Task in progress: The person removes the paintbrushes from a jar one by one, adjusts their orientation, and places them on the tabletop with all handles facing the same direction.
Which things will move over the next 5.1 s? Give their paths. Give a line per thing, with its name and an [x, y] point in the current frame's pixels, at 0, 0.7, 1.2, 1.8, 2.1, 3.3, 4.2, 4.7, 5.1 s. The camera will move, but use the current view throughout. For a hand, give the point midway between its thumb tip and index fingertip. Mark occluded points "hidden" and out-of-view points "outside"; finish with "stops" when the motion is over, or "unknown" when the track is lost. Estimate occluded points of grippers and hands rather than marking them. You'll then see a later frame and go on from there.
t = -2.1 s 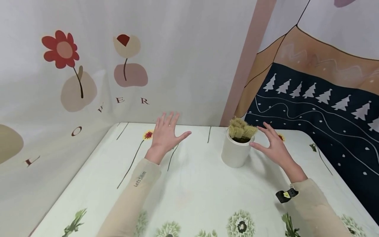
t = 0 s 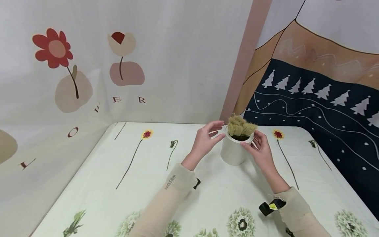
small orange-handled paintbrush: hidden hidden hidden [234, 131] [235, 129] [203, 127] [197, 139] [198, 145] [199, 148]
left hand: [220, 129] [229, 132] [230, 132] [226, 125] [224, 119] [190, 107] [187, 119] [188, 124] [190, 128]

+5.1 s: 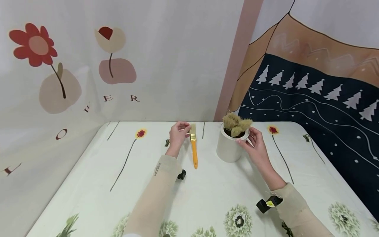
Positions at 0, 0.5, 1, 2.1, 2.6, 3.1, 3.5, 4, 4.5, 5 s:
left hand: [185, 126] [186, 129] [187, 132] [185, 131] [186, 129] [190, 126] [195, 123] [200, 123] [206, 124] [213, 126]

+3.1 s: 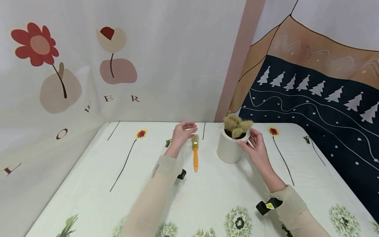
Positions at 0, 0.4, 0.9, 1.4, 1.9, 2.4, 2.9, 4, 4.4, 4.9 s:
left hand: [191, 126] [195, 124] [201, 123] [207, 125] [214, 127] [220, 128] [226, 130] [231, 131] [230, 129] [226, 115]

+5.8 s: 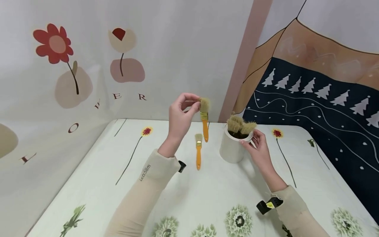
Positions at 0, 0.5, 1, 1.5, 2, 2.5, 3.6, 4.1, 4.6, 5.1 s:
medium orange-handled paintbrush: [205, 120] [200, 124] [194, 126] [193, 129] [196, 139] [195, 145] stops
left hand: [194, 101] [178, 106] [176, 114] [179, 120] [182, 128] [182, 134] [182, 130] [187, 125] [194, 122] [204, 120]

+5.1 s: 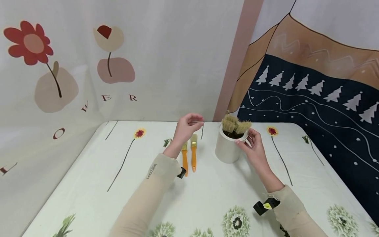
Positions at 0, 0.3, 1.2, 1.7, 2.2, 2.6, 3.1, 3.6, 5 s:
wide orange-handled paintbrush: hidden hidden [231, 128] [232, 128] [231, 129] [231, 128] [229, 124] [223, 118] [187, 131]
left hand: [198, 121] [204, 120] [220, 124] [223, 127] [222, 121] [220, 116] [216, 107] [205, 99] [170, 107]

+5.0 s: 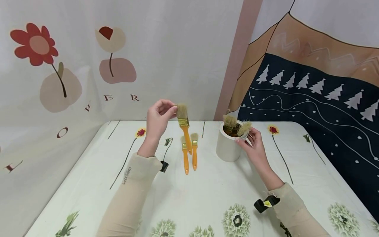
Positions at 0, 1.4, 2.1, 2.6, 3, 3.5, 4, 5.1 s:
wide orange-handled paintbrush: [185, 128] [175, 153] stops
left hand: [171, 107] [164, 135] [165, 130] [178, 121] [194, 119] [214, 122] [229, 128] [236, 128]

